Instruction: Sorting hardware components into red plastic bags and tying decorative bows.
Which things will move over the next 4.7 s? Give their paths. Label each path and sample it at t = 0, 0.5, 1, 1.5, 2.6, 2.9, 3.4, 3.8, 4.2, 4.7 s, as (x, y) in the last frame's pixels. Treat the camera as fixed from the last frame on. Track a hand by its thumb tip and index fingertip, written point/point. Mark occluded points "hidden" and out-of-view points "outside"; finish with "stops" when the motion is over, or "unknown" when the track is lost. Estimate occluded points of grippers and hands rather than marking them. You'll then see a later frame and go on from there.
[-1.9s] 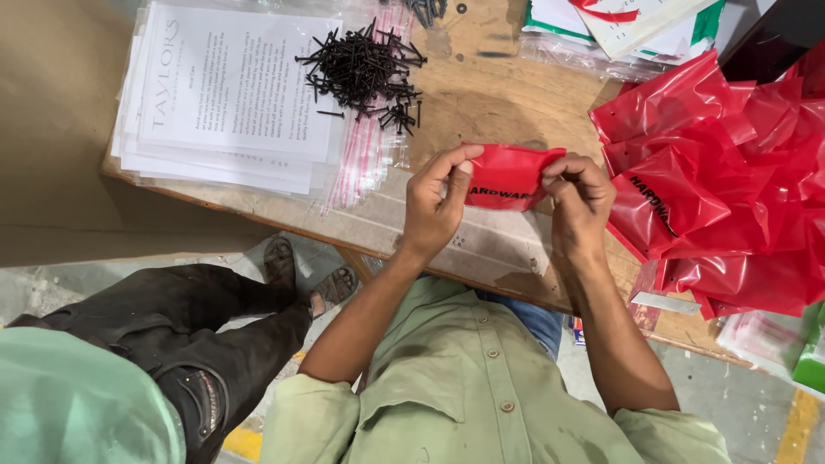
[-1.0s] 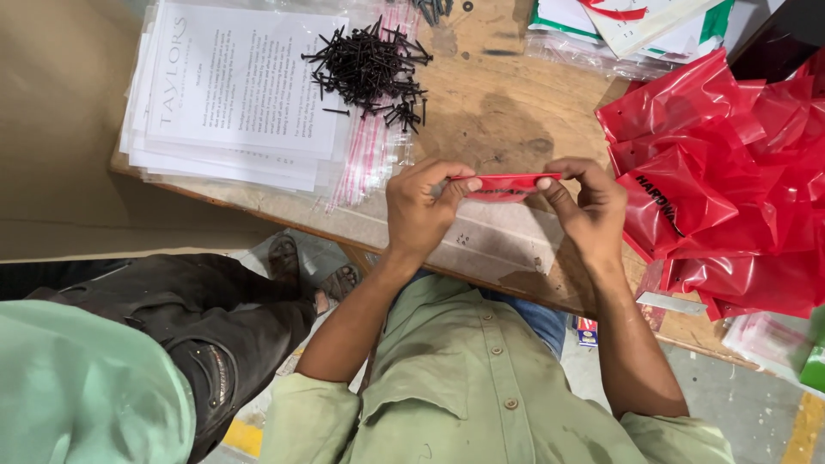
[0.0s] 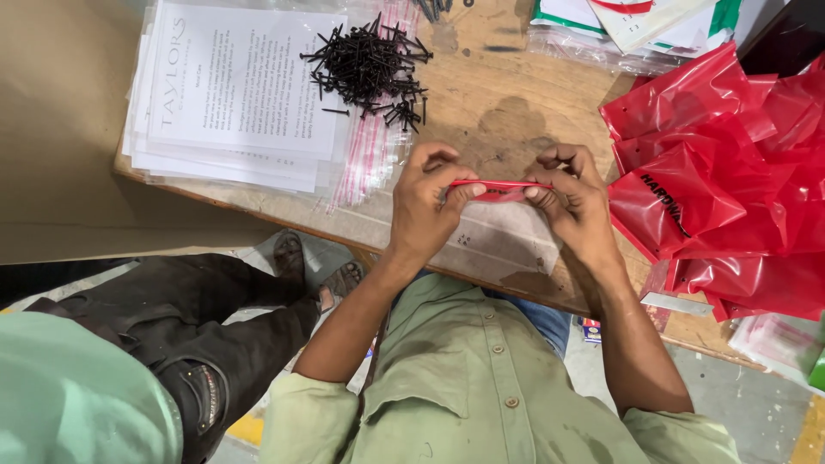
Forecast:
red plastic hardware bag: (500, 191) (506, 192) (506, 186) (501, 190) (540, 296) (550, 308) (550, 317) (548, 316) (542, 272) (556, 253)
left hand: (481, 187)/(471, 172) (479, 184)/(481, 166) (487, 193)/(481, 168) (478, 180)/(474, 172) (522, 282)/(508, 282) (527, 284)/(518, 278) (529, 285)/(520, 284) (534, 289)/(524, 288) (540, 282)/(534, 242) (534, 254)/(530, 250)
right hand: (524, 193)/(528, 176) (533, 190)/(537, 169) (531, 190)/(534, 170) (526, 185)/(530, 175) (585, 290)/(581, 288) (590, 301)/(586, 294) (578, 317)/(571, 313) (573, 312)/(563, 312) (586, 272)/(585, 267) (595, 242)/(603, 238)

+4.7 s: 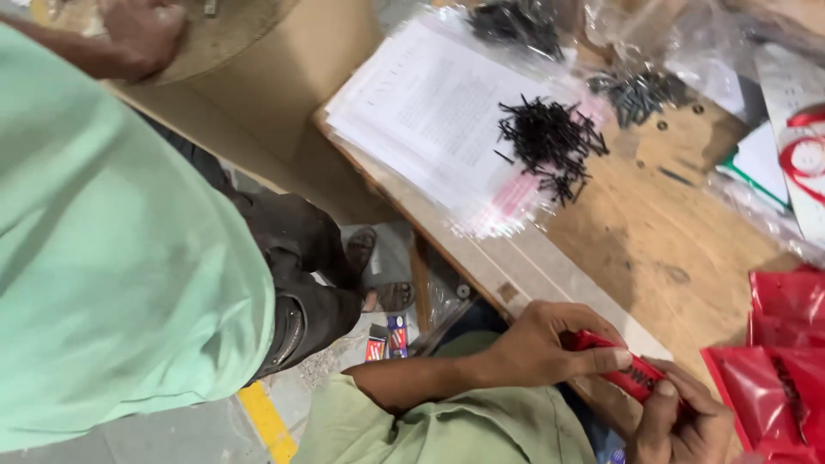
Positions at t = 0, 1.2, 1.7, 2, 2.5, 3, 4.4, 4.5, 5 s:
red plastic hardware bag: (632, 371) (604, 338) (596, 335) (599, 345) (588, 341) (579, 343) (575, 328) (577, 329) (590, 333)
left hand: (621, 358)/(615, 354) (586, 331)/(570, 327) (593, 363)/(614, 310) (587, 345)/(599, 330) (578, 348)/(595, 323) (565, 345)/(576, 331) (568, 332)/(574, 321) (569, 332)/(575, 321) (583, 340)/(595, 321)
right hand: (668, 382)/(676, 383) (605, 350)/(631, 333) (595, 359)/(607, 333) (598, 355)/(601, 335) (585, 351)/(585, 334) (575, 352)/(576, 332) (575, 339)/(583, 323) (577, 339)/(584, 324) (592, 341)/(599, 329)

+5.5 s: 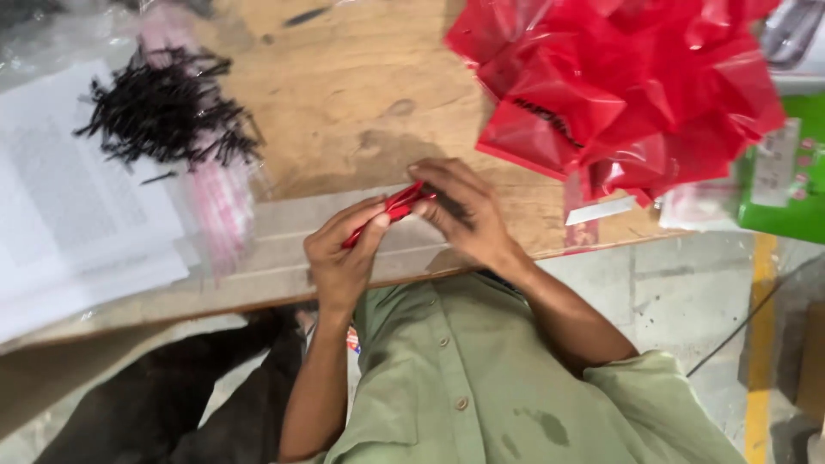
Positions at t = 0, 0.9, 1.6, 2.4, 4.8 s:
red plastic hardware bag: (393, 210) (379, 211) (128, 341) (309, 256) (421, 171)
red ribbon strip: hidden hidden hidden (267, 236) (312, 183)
left hand: (385, 218)/(382, 204) (361, 220)/(356, 210) (135, 361)/(116, 356) (281, 263)/(290, 249) (412, 180)/(411, 170)
right hand: (412, 210)/(411, 172) (426, 221)/(424, 189) (333, 258)/(311, 226) (333, 247)/(321, 242) unknown

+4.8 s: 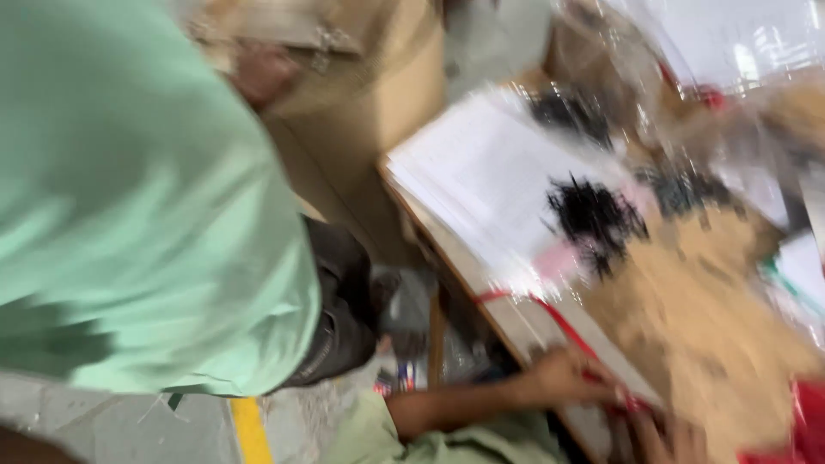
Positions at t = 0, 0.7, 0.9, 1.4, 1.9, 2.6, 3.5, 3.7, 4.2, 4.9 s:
red plastic hardware bag: (625, 405) (618, 400) (612, 393) (597, 372) (595, 368) (593, 364) (597, 380) (598, 383) (610, 374) (614, 368)
red ribbon strip: (557, 318) (542, 315) (538, 316) (549, 322) (545, 315) (539, 324) (545, 354) (545, 350) (555, 332) (530, 329)
left hand: (616, 400)/(615, 395) (592, 384)/(607, 381) (590, 379)/(604, 377) (589, 365)/(593, 358) (581, 368)/(599, 369) (575, 382)/(589, 380) (573, 394)/(586, 388) (569, 397)/(590, 390) (586, 380)/(599, 379) (601, 385)/(592, 366)

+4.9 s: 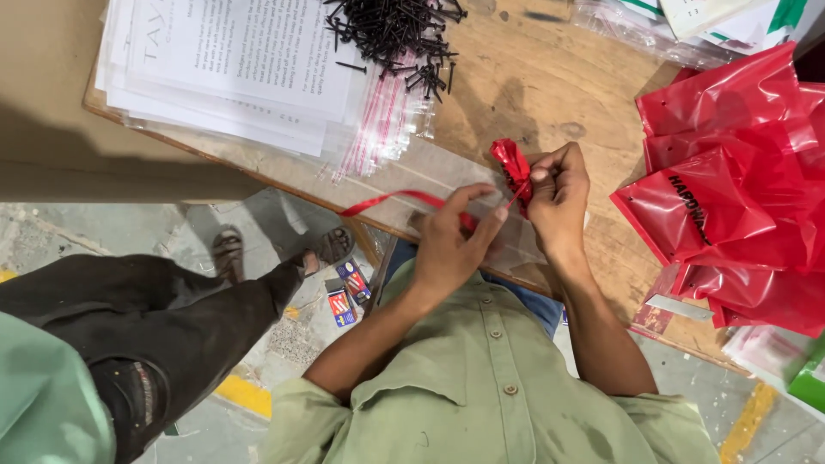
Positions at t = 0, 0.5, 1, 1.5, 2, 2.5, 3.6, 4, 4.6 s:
red plastic hardware bag: (516, 171) (506, 172) (509, 172) (500, 188) (508, 196) (504, 221) (483, 168) (484, 193) (493, 200)
red ribbon strip: (415, 195) (398, 197) (407, 217) (408, 220) (405, 216) hidden (407, 200) (405, 221) (406, 230)
left hand: (504, 213)/(490, 195) (522, 210)/(479, 159) (513, 201)/(517, 190) (515, 211)/(518, 202) (518, 219)/(522, 205) (496, 202)/(500, 201) (516, 191)/(506, 196) (491, 212)/(496, 208) (493, 217)/(493, 209)
right hand: (541, 167)/(542, 168) (536, 173)/(537, 175) (541, 164)/(540, 165) (544, 174)/(530, 162) (542, 166)/(534, 165) (545, 223)/(527, 208) (506, 219)/(508, 207) (507, 213)/(514, 197) (523, 199)/(511, 187)

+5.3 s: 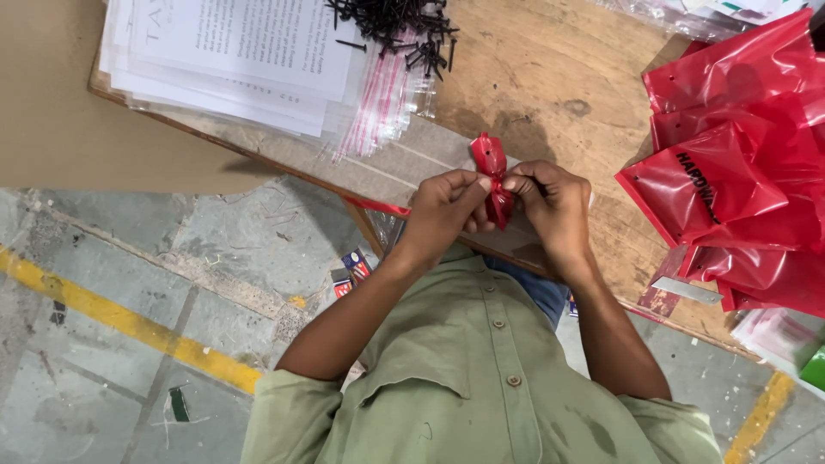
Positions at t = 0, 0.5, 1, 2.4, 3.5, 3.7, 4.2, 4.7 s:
red plastic hardware bag: (494, 179) (490, 160) (500, 182) (501, 178) (484, 177) (486, 178) (495, 181) (496, 188)
red ribbon strip: (393, 210) (396, 207) (395, 185) (384, 188) (386, 190) (389, 192) (393, 182) (389, 182)
left hand: (486, 183)/(495, 192) (482, 165)/(495, 169) (498, 185)/(495, 181) (489, 184)/(493, 187) (488, 184)/(491, 182) (495, 193)/(491, 186) (482, 196)/(484, 181) (484, 195)/(481, 187)
right hand: (512, 177)/(512, 173) (523, 191)/(508, 168) (521, 177)/(497, 156) (508, 213)/(510, 163) (500, 187)/(502, 169) (511, 179)/(508, 171) (514, 168)/(515, 165) (514, 170)/(515, 177)

